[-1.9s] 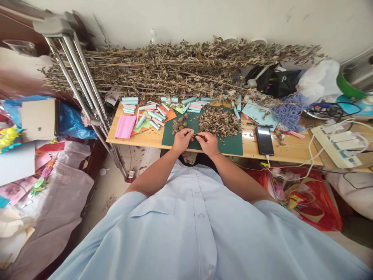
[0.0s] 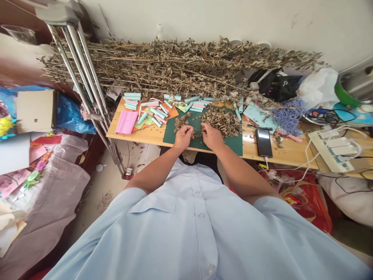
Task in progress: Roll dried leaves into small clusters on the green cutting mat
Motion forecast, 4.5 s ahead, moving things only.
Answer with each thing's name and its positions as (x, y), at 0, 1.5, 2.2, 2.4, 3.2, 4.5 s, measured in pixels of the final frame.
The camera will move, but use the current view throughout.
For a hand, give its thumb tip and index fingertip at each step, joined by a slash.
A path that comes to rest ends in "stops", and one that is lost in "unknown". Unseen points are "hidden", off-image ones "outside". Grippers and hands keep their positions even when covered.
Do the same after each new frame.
right hand: (204, 133)/(201, 124) (205, 143)/(202, 137) (199, 132)/(197, 132) (200, 131)/(198, 132) (202, 131)/(201, 133) (203, 130)/(203, 132)

